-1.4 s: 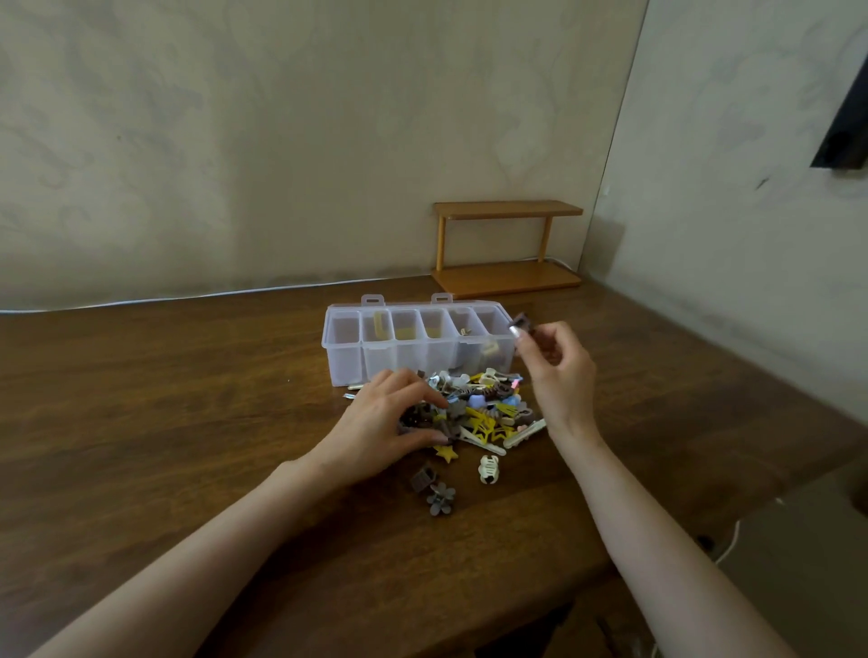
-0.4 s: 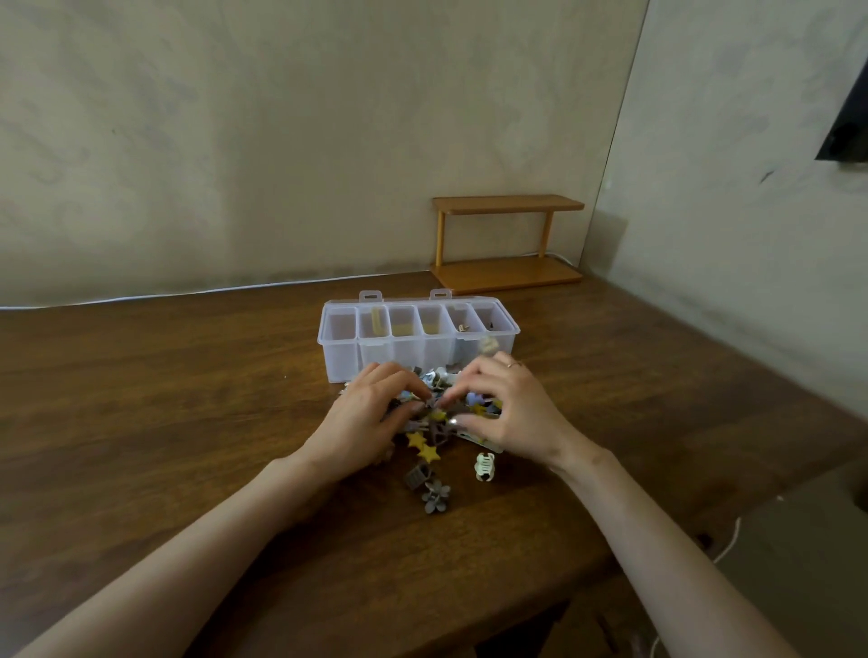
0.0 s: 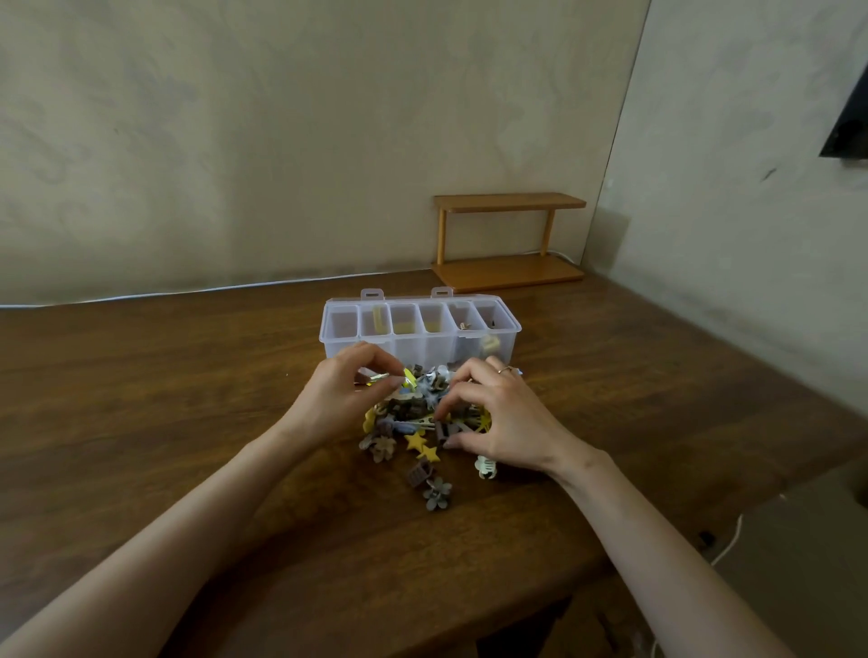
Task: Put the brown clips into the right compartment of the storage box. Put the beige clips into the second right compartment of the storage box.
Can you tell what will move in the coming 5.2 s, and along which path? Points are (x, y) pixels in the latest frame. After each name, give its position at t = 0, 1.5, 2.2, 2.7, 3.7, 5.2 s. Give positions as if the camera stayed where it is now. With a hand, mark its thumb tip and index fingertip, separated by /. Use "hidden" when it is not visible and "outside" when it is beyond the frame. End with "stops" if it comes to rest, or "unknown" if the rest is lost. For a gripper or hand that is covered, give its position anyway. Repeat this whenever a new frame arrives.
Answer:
brown square claw clip: (418, 475) (413, 366) (425, 376) hidden hidden hidden
dark brown flower clip: (437, 494) (437, 494) (437, 494) (437, 494) (437, 494) (434, 470)
small beige claw clip: (369, 380) hidden (387, 387) (378, 381) (447, 324) hidden
left hand: (403, 377)/(403, 374) (415, 383)/(424, 357) (421, 389)/(431, 355) (407, 378)/(414, 360) (460, 334)/(455, 315) (454, 495)/(454, 464)
right hand: (441, 439)/(434, 412) (481, 332)/(471, 321) (430, 390)/(433, 377) (503, 312)/(509, 298) (513, 353)/(505, 347) (488, 454)/(480, 440)

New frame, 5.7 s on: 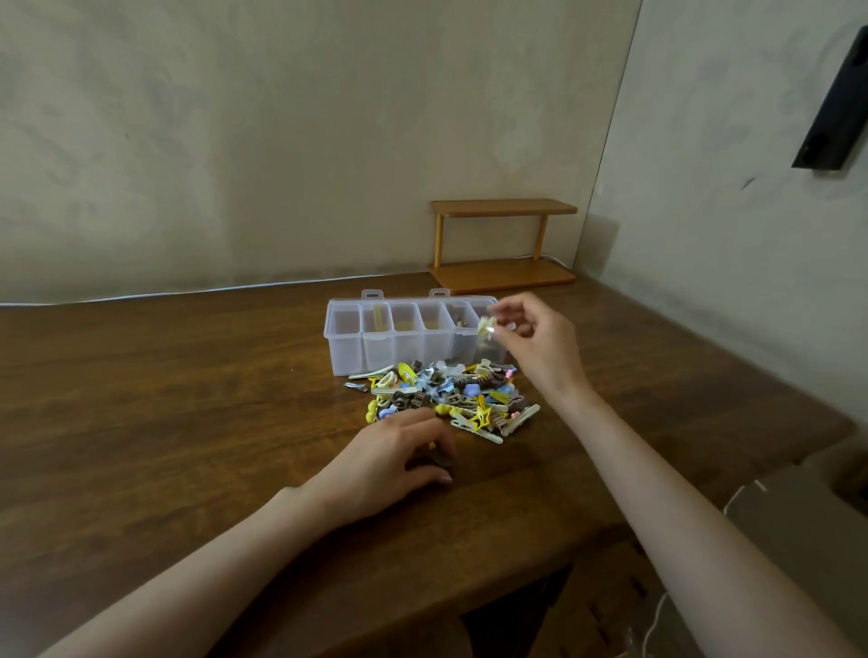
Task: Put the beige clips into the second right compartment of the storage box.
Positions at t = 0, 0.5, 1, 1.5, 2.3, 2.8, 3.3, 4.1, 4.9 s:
dark brown flower clip: (439, 457) (440, 454) (469, 381) (493, 322) hidden hidden hidden hidden hidden
cream flower clip: (487, 328) (464, 343) stops
beige flower clip: (382, 439) (382, 439) (382, 439) (382, 439) (374, 432) (375, 433) (349, 439) (371, 436) (382, 413)
left hand: (454, 475)/(459, 454) (446, 463)/(458, 424) (436, 439)/(441, 390) (363, 393)/(368, 381) (400, 434)/(396, 397) (390, 443)/(394, 398) (349, 455)/(367, 424) (378, 451)/(380, 425) (388, 428)/(393, 401)
right hand: (492, 329)/(491, 316) (488, 305)/(474, 307) (434, 424)/(431, 389) (498, 323)/(488, 314) (485, 311)/(475, 302) (472, 352)/(459, 349) (432, 395)/(415, 381) (468, 337)/(462, 343) (490, 281)/(487, 281)

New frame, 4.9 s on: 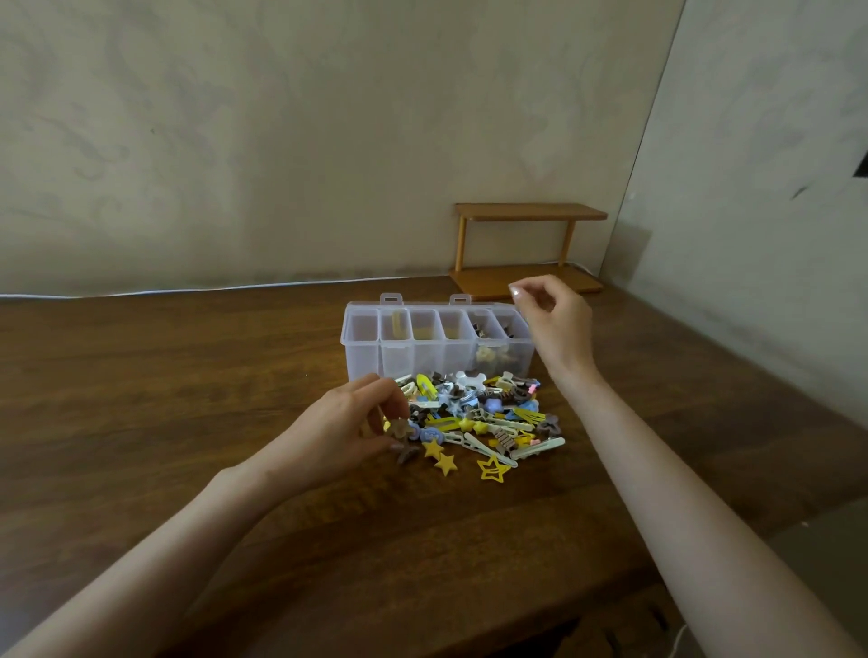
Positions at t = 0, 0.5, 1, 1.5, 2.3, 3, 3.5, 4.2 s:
beige flower clip: (399, 429) (411, 421) (540, 333) (509, 328) stops
left hand: (404, 444)/(410, 415) (420, 439)/(422, 412) (387, 418)/(406, 393) (405, 436)/(410, 410) (402, 432)/(414, 411) (402, 429)/(417, 407) (384, 417)/(403, 412) (365, 406)/(401, 386)
right hand: (517, 290)/(513, 290) (413, 411)/(414, 380) (543, 331)/(541, 320) (525, 308)/(522, 299) (524, 417)/(511, 429) (512, 431)/(494, 422) (522, 414)/(504, 409) (476, 383)/(440, 402)

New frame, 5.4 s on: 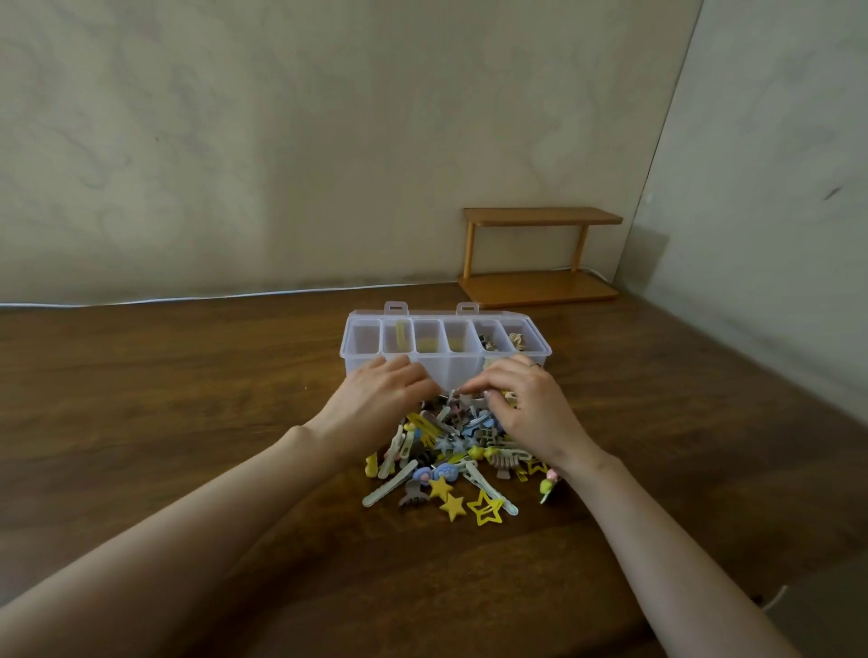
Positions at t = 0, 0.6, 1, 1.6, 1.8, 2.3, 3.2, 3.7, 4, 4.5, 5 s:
small brown claw clip: hidden (428, 384) (488, 325) (486, 335) (486, 339) (486, 339) (486, 339) (527, 324) hidden hidden hidden
left hand: (399, 409)/(435, 396) (427, 390)/(431, 381) (485, 320)/(483, 312) (498, 334)/(495, 329) (480, 318)/(483, 319) (416, 350)/(421, 342) (423, 359)/(430, 342) stops
right hand: (487, 390)/(460, 391) (538, 357)/(513, 357) (565, 350)/(540, 348) (568, 349)/(543, 348) (570, 351)/(545, 348) (562, 343)/(538, 331) (497, 333)/(494, 333) (537, 309)/(532, 318) (529, 334)/(529, 336) (484, 333)/(483, 321) (499, 311)/(494, 319)

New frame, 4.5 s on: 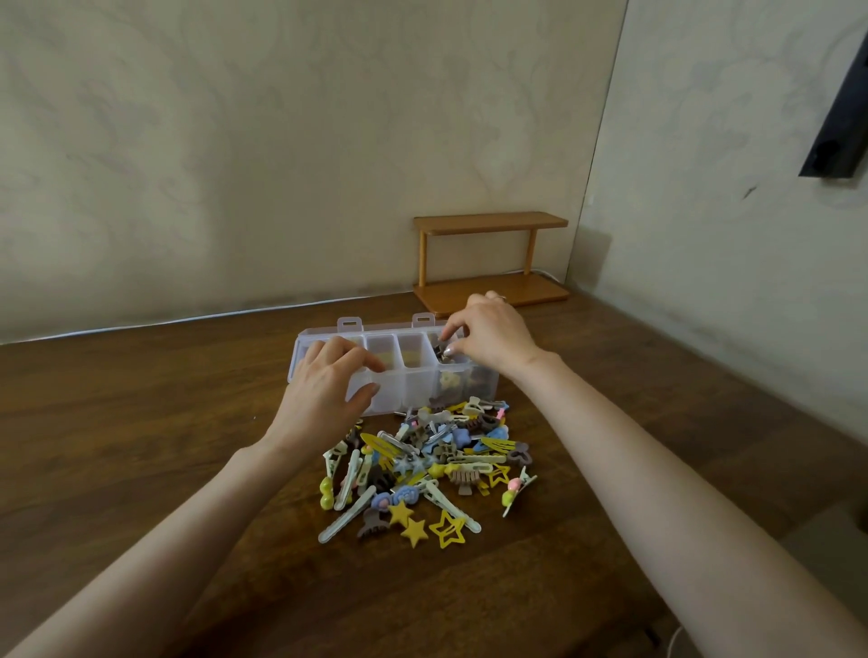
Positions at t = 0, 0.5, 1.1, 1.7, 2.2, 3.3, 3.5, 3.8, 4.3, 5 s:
beige flower clip: (472, 351) (472, 351) (472, 351) (465, 337) (440, 349) (440, 349) (440, 349) (440, 349) hidden hidden
small taupe claw clip: hidden hidden hidden hidden hidden (475, 354) (475, 354) (466, 322) (447, 347) hidden
right hand: (439, 345)/(438, 333) (453, 322)/(449, 330) (482, 356)/(481, 350) (469, 318)/(468, 324) (471, 323)/(471, 325) (474, 335)/(472, 335) (466, 341)/(469, 335) (468, 307)/(470, 313) (472, 318)/(467, 320) (468, 353)/(474, 349)

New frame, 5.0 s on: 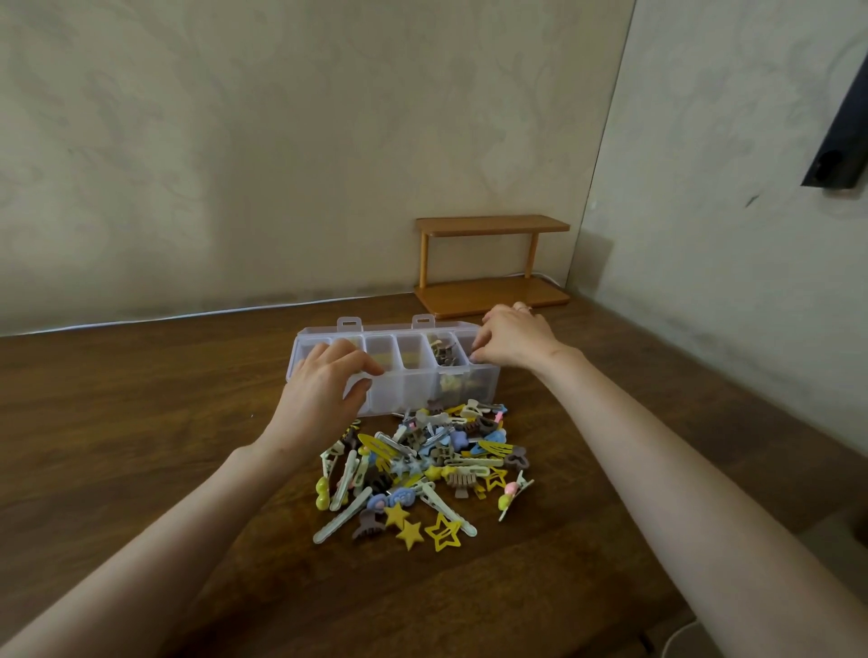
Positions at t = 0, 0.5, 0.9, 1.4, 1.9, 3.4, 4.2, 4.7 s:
beige claw clip: hidden hidden hidden hidden (405, 408) (440, 343) stops
translucent beige claw clip: hidden hidden hidden hidden hidden (460, 406) (483, 359) (488, 351)
left hand: (367, 378)/(381, 368) (368, 377)/(382, 367) (371, 391)/(379, 366) (418, 437)/(417, 425) (395, 390)/(401, 398) (441, 333)/(427, 333) (439, 324)/(435, 325) (414, 337)/(452, 329)
right hand: (467, 356)/(473, 352) (472, 339)/(477, 349) (487, 336)/(481, 334) (477, 366)/(476, 354) (450, 444)/(428, 442) (459, 398)/(463, 395) (482, 368)/(483, 359) (494, 357)/(495, 349)

